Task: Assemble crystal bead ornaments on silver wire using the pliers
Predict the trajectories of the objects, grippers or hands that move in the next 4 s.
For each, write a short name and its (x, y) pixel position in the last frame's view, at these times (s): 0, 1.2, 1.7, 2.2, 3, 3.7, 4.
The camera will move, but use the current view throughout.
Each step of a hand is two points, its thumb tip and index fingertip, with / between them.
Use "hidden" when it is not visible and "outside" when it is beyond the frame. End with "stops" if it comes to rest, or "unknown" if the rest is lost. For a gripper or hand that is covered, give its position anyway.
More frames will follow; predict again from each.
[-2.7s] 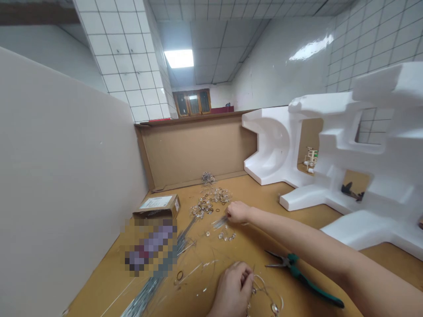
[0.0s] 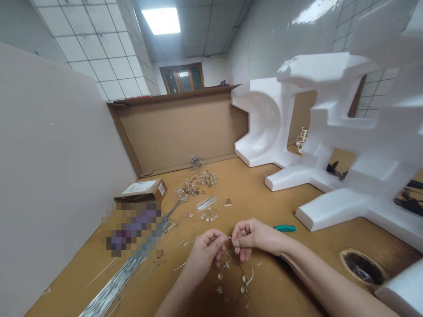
green-handled needle-nose pliers: (283, 230) (268, 244) (272, 240) (268, 244) (267, 246) (282, 243) hidden
short silver wire piece: (229, 238) (232, 250) (228, 255) (230, 255) (230, 257) (232, 255) (229, 253)
left hand: (228, 236)/(225, 244) (231, 241)/(226, 245) (226, 240)/(220, 242) (228, 244)/(222, 245) (228, 246)/(223, 246) (237, 249)/(232, 251) (234, 252)/(229, 264)
right hand: (234, 246)/(235, 244) (290, 259)/(268, 233) (281, 243)/(271, 230) (278, 234)/(267, 228) (281, 232)/(265, 231) (308, 241)/(301, 247) unknown

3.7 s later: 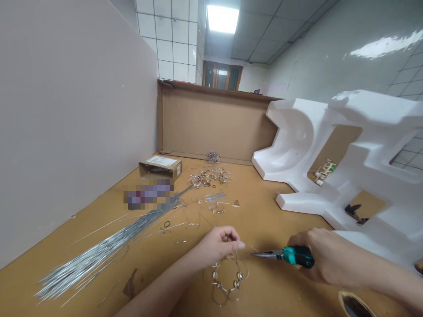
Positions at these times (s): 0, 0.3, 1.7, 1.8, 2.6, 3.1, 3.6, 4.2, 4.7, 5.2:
green-handled needle-nose pliers: (288, 255) hidden (278, 260) (280, 263) (269, 246) (274, 228) stops
crystal bead and wire ring ornament: (227, 276) (227, 276) (227, 276) (227, 276) (227, 276) (227, 276) (227, 276) (226, 267) (224, 261) (224, 265)
short silver wire piece: (238, 247) (236, 244) (242, 243) (244, 247) (233, 242) (242, 237) (241, 232) (241, 231) (238, 235) (233, 239)
left hand: (246, 244)/(238, 245) (243, 245)/(233, 254) (242, 244)/(234, 254) (243, 247)/(234, 257) (236, 231)/(231, 243) (239, 240)/(236, 250) (224, 229)/(224, 240) (226, 238)/(224, 246) (226, 230)/(222, 238) (227, 232)/(223, 240)

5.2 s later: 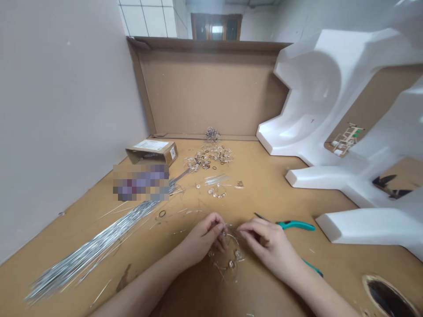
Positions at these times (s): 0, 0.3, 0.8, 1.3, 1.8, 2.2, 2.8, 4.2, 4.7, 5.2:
crystal bead and wire ring ornament: (227, 255) (228, 258) (230, 264) (225, 270) (217, 244) (217, 243) (234, 244) (234, 259) (234, 256) (236, 261)
left hand: (227, 222)/(224, 230) (228, 225)/(226, 232) (230, 235)/(236, 226) (226, 237)/(229, 242) (215, 218)/(212, 221) (215, 218)/(212, 220) (219, 229)/(219, 232) (226, 235)/(233, 239) (230, 230)/(229, 237) (229, 233)/(228, 239)
right hand: (244, 232)/(237, 235) (242, 231)/(239, 236) (238, 232)/(237, 238) (234, 235)/(232, 239) (230, 260)/(228, 233) (228, 256)/(228, 261) (243, 219)/(246, 228) (241, 240)/(236, 244) (242, 241)/(236, 246) (240, 246)/(236, 250)

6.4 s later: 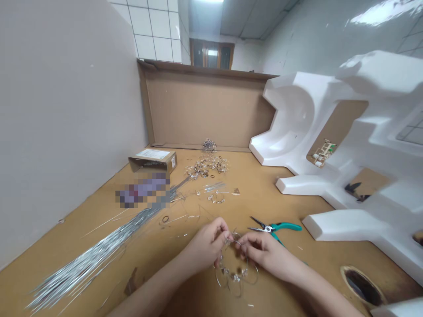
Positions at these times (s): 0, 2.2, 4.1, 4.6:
green-handled needle-nose pliers: (276, 230) (275, 250) hidden (279, 255)
crystal bead and wire ring ornament: (236, 264) (238, 265) (240, 250) (241, 256)
right hand: (240, 247)/(237, 253) (317, 266)/(292, 252) unknown

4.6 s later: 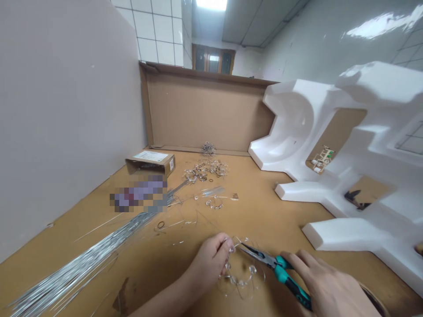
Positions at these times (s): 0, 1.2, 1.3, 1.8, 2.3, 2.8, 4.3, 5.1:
green-handled needle-nose pliers: (279, 267) (270, 268) (270, 267) (271, 269) (274, 267) (280, 267) (276, 266) (282, 272)
left hand: (234, 240)/(231, 253) (229, 237)/(226, 255) (229, 237)/(227, 255) (230, 236)/(226, 255) (230, 237)/(230, 255) (243, 249)/(235, 250) (237, 244)/(240, 250) (239, 248)/(242, 259)
right hand: (303, 287)/(288, 271) (299, 285)/(278, 257) (301, 286)/(279, 257) (305, 289)/(279, 258) (300, 281)/(279, 255) (302, 285)/(284, 263) (314, 285)/(284, 253) (316, 293)/(289, 267)

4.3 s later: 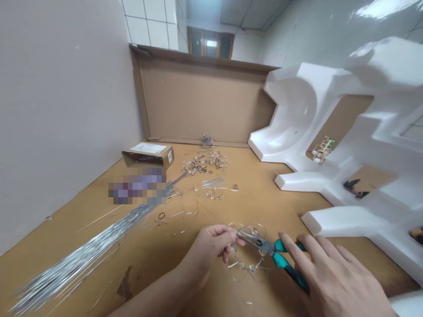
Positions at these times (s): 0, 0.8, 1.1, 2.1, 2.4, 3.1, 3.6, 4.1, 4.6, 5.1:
green-handled needle-nose pliers: (276, 252) (282, 258) (281, 257) (272, 229) (288, 220) stops
crystal bead and wire ring ornament: (247, 251) (247, 257) (245, 256) (238, 249) (237, 242) (239, 243) (235, 233) (239, 241) (230, 235) (236, 250)
left hand: (237, 233)/(240, 238) (240, 237)/(243, 246) (239, 238)/(242, 247) (230, 220)/(232, 233) (229, 221)/(231, 228) (228, 228)/(234, 228) (222, 216)/(228, 216) (230, 229)/(233, 220) (222, 218)/(221, 224) (222, 226)/(216, 232)
right hand: (313, 269)/(284, 240) (315, 276)/(289, 253) (306, 275)/(289, 258) (270, 235)/(267, 219) (244, 225)/(243, 231) (241, 218)/(237, 229) (246, 214)/(240, 219) (244, 217)/(237, 223) (242, 228)/(237, 226) (237, 223)/(234, 235)

